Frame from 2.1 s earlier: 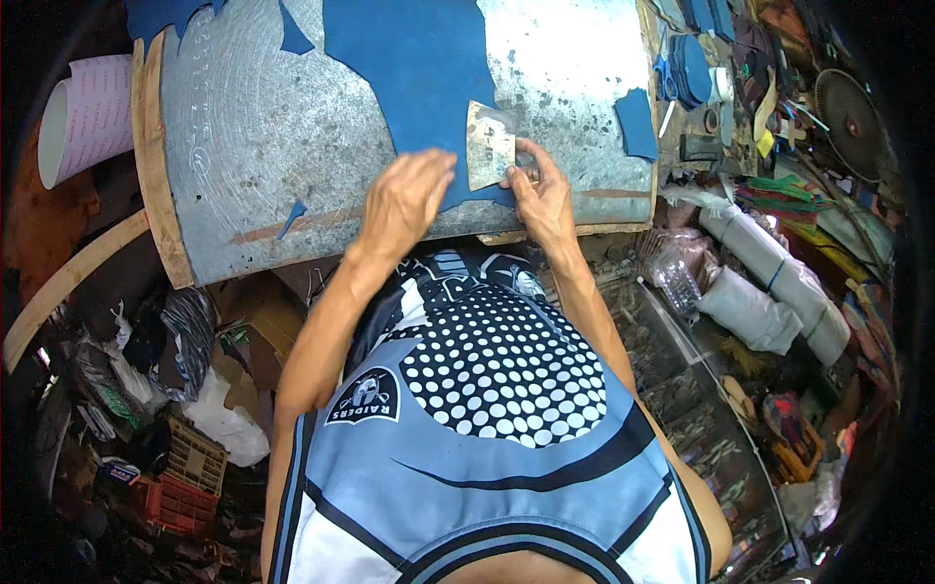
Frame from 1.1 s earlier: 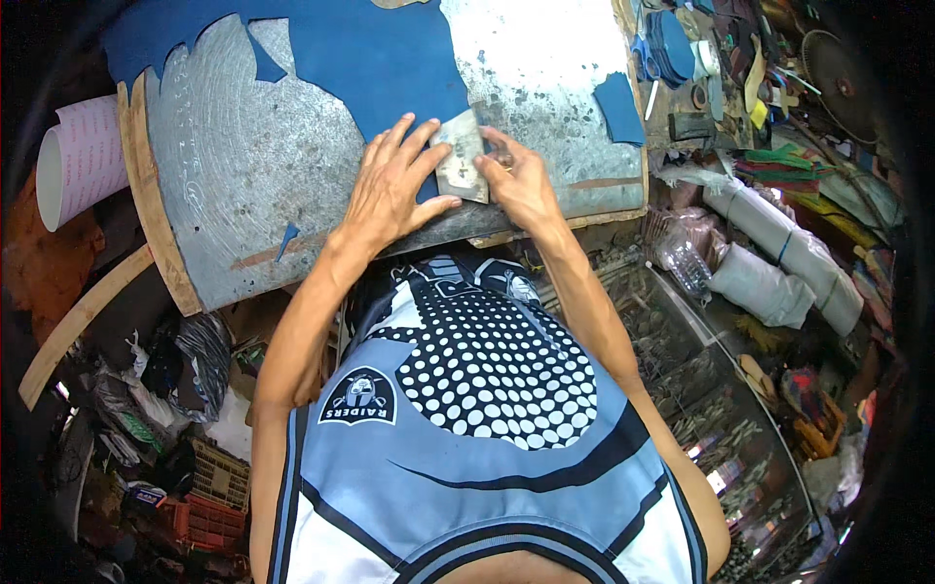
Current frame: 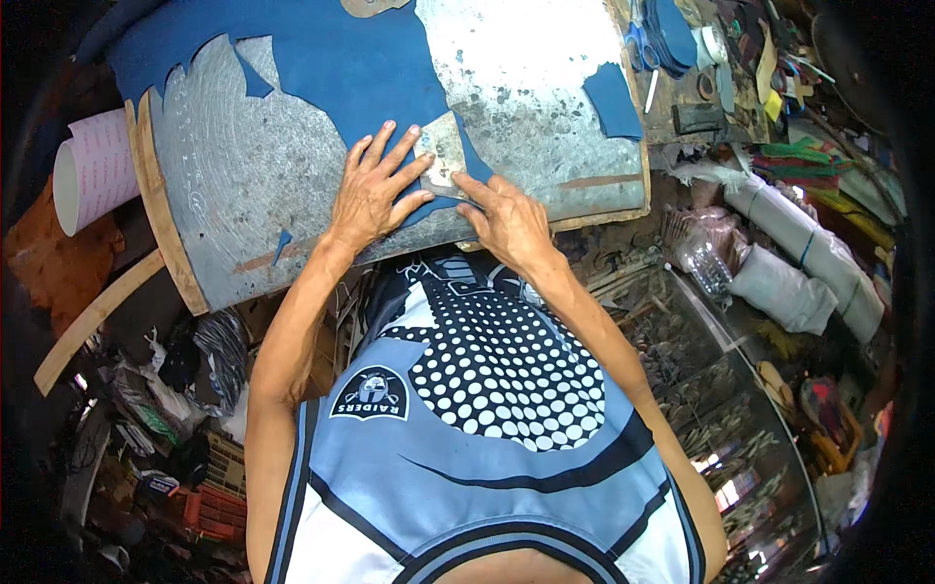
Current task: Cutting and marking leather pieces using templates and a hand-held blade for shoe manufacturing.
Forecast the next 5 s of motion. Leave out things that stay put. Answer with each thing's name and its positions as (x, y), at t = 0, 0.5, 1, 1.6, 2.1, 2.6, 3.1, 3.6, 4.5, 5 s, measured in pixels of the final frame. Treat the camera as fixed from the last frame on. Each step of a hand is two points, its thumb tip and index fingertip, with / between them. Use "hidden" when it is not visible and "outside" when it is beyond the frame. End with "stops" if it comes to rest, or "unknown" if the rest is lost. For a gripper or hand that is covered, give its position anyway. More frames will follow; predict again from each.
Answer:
small cutting knife with brass collar: hidden (515, 255) (443, 163) (454, 139) (459, 138) (487, 238) (455, 192) (447, 187) (508, 165) (432, 119)
left hand: (428, 196)/(429, 157) (433, 179)/(438, 154) (519, 152)/(482, 145) (534, 159)/(505, 142) (540, 161)/(518, 137) (514, 156)/(491, 141) (433, 162)/(446, 149) (433, 162)/(447, 151) (453, 195)/(446, 177) (461, 188)/(450, 174)
right hand: (468, 210)/(464, 177) (487, 225)/(489, 204) (450, 181)/(451, 161) (454, 154)/(461, 133) (461, 159)/(465, 141) (489, 253)/(493, 224) (474, 203)/(458, 187) (468, 202)/(451, 183) (507, 178)/(494, 157) (442, 118)/(429, 110)

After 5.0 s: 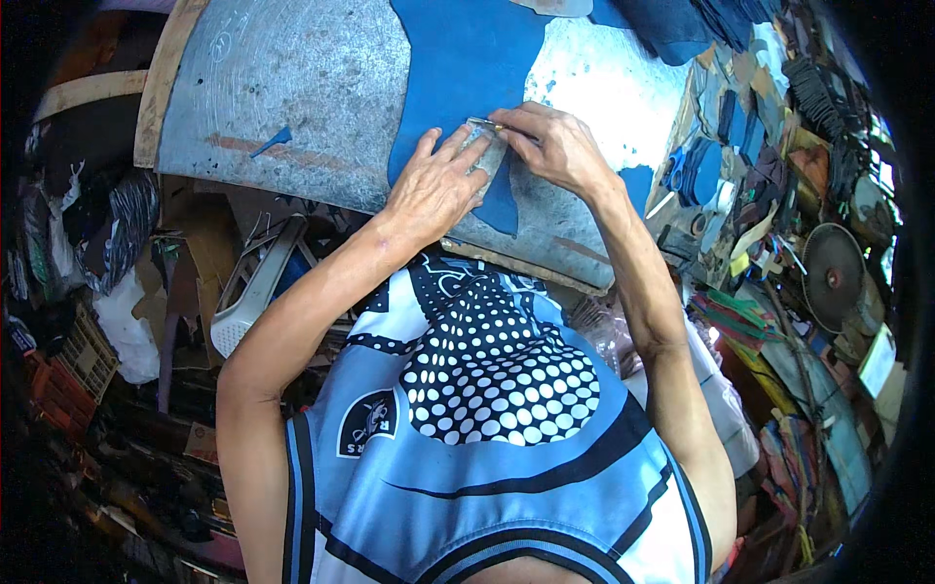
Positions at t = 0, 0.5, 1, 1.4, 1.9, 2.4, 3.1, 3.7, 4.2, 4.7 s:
worn pale pattern template: (486, 149) (486, 149) (486, 149) (486, 149) (486, 149) (486, 149) (494, 166) (628, 205) (614, 209) (595, 212)
small cutting knife with brass collar: (498, 127) (496, 131) (566, 132) (515, 162) (512, 174) (480, 257) (506, 191) (646, 223) (694, 184) (677, 188)
stack of angular blue leather pieces: (637, 187) (637, 187) (637, 187) (637, 187) (637, 187) (637, 187) (637, 187) (637, 187) (632, 216) (627, 242)
left hand: (479, 195)/(475, 178) (476, 200)/(474, 179) (466, 204)/(467, 179) (471, 194)/(499, 152) (475, 196)/(505, 156) (483, 201)/(507, 163) (454, 198)/(470, 175) (486, 206)/(497, 186) (604, 210)/(617, 178) (598, 207)/(602, 175)
right hand: (509, 132)/(500, 118) (509, 135)/(496, 118) (570, 149)/(564, 126) (515, 169)/(525, 155) (518, 184)/(525, 168) (478, 260)/(490, 248) (502, 189)/(522, 183) (631, 219)/(629, 215) (689, 174)/(688, 174) (693, 134)/(700, 147)

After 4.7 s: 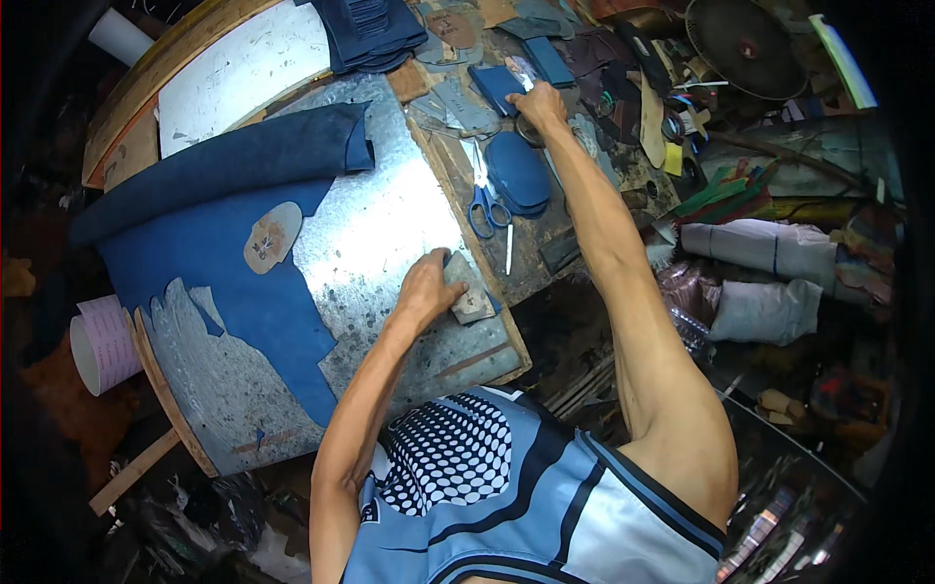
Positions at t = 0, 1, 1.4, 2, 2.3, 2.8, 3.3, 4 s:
worn pale pattern template: (467, 289) (434, 296) (426, 310) (439, 306) (432, 299) (433, 304) (440, 307) hidden
small cutting knife with brass collar: (518, 181) (458, 273) (467, 308) (462, 302) (453, 320) (468, 302) (463, 329) (458, 314)
stack of angular blue leather pieces: (494, 304) (432, 302) (412, 305) (433, 306) (423, 300) (428, 303) (432, 302) (443, 295)
left hand: (462, 286)/(444, 253) (419, 321)/(428, 286) (414, 321)/(392, 272) (422, 315)/(410, 279) (425, 312)/(414, 281) (425, 317)/(412, 290) (427, 314)/(412, 284) (427, 308)/(434, 270)
right hand: (504, 96)/(531, 92) (446, 287)/(432, 278) (451, 323)/(442, 290) (445, 310)/(453, 275) (445, 318)/(442, 274) (451, 309)/(453, 277) (448, 324)/(459, 279) (447, 319)/(457, 272)

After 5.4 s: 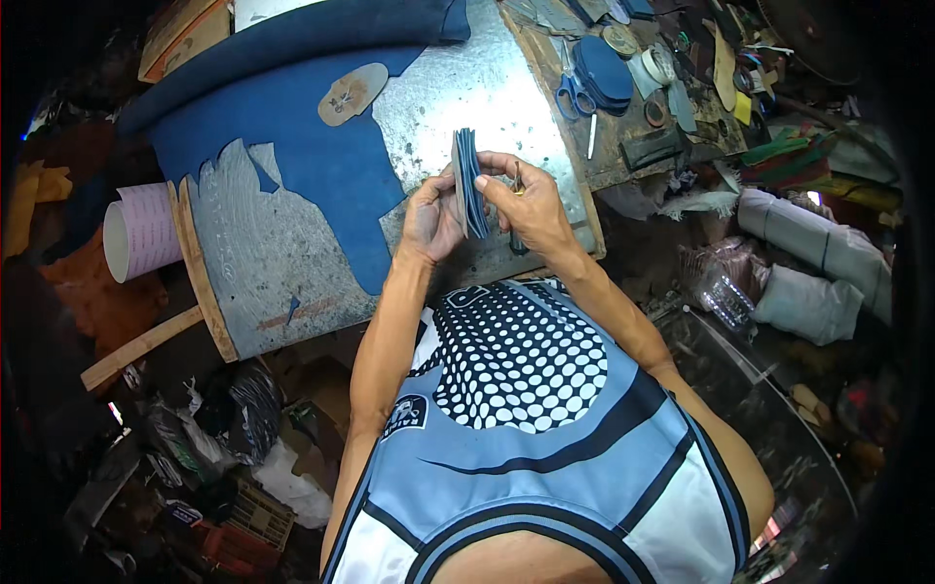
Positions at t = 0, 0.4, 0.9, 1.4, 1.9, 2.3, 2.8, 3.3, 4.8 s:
worn pale pattern template: (460, 185) (463, 177) (480, 173) (528, 123) (526, 111) (485, 133) (482, 131) (453, 167) (345, 246)
small cutting knife with brass collar: (517, 190) (521, 187) (514, 175) (562, 124) (555, 137) (566, 147) (580, 162) (596, 179) (441, 265)
stack of angular blue leather pieces: (470, 184) (476, 179) (494, 159) (544, 127) (540, 113) stops
left hand: (441, 173)/(471, 159) (449, 172)/(475, 157) (458, 166)/(478, 148) (506, 126)/(502, 119) (515, 127)/(479, 113) (451, 129)/(437, 117) (410, 264)/(388, 226) (415, 303)/(404, 271) (388, 250)/(368, 219)
right hand: (478, 182)/(477, 161) (486, 181)/(481, 158) (495, 166)/(495, 142) (542, 125)/(541, 117) (540, 130)/(554, 115) (524, 150)/(557, 123) (531, 133)/(571, 109) (585, 121)/(584, 110) (426, 271)/(428, 237)

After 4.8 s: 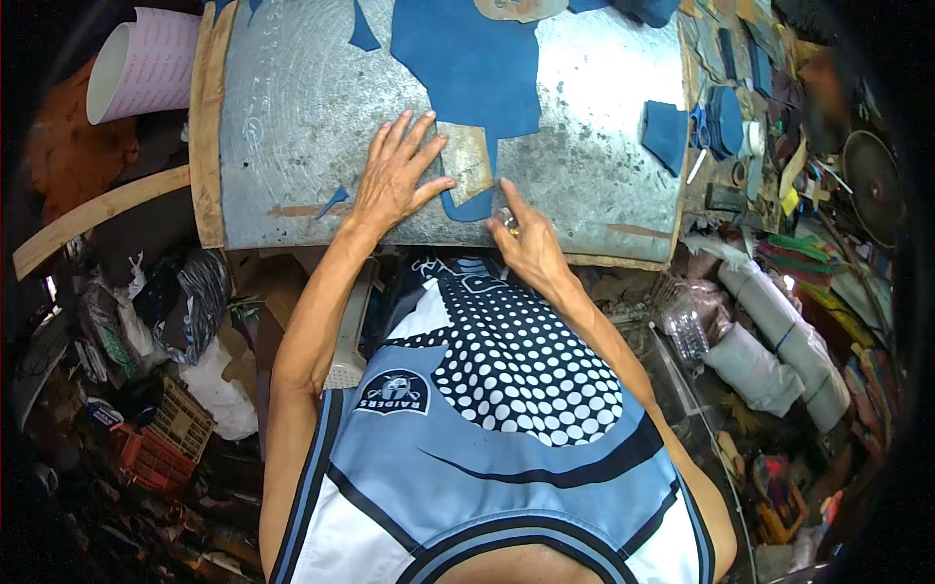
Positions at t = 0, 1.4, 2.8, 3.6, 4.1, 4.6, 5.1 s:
small cutting knife with brass collar: (510, 222) (468, 212) (473, 154) (502, 249) (480, 121) (474, 123) (513, 132)
left hand: (450, 181)/(443, 138) (526, 162)/(495, 141) (513, 153)/(499, 128) (465, 187)/(491, 159) (483, 188)/(490, 158) (476, 190)/(485, 160) (470, 194)/(479, 165)
right hand: (493, 222)/(503, 185) (468, 226)/(476, 195) (471, 167)/(477, 147) (505, 253)/(507, 230) (490, 131)/(484, 112) (491, 126)/(480, 112) (524, 138)/(515, 123)

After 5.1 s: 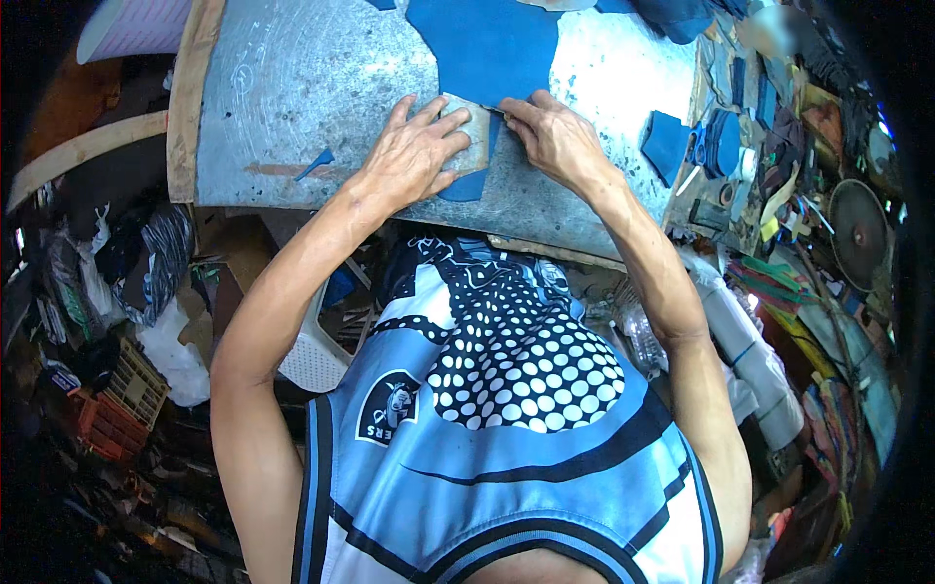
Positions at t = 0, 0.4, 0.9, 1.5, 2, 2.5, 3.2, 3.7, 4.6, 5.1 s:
small cutting knife with brass collar: (504, 112) (522, 122) (504, 139) (500, 134) (501, 203) (478, 182) (457, 173) (486, 166) (514, 206) (503, 182)
left hand: (448, 171)/(463, 142) (449, 172)/(464, 142) (463, 162)/(477, 135) (466, 162)/(483, 134) (464, 161)/(480, 134) (449, 161)/(462, 134) (442, 161)/(458, 133) (440, 167)/(455, 154) (449, 162)/(462, 131) (459, 184)/(466, 150)
right hand: (515, 120)/(507, 104) (532, 126)/(524, 111) (502, 144)/(510, 127) (504, 140)/(509, 127) (506, 206)/(513, 188) (500, 191)/(482, 173) (485, 182)/(461, 171) (503, 169)/(487, 159) (494, 212)/(507, 179) (488, 183)/(511, 162)

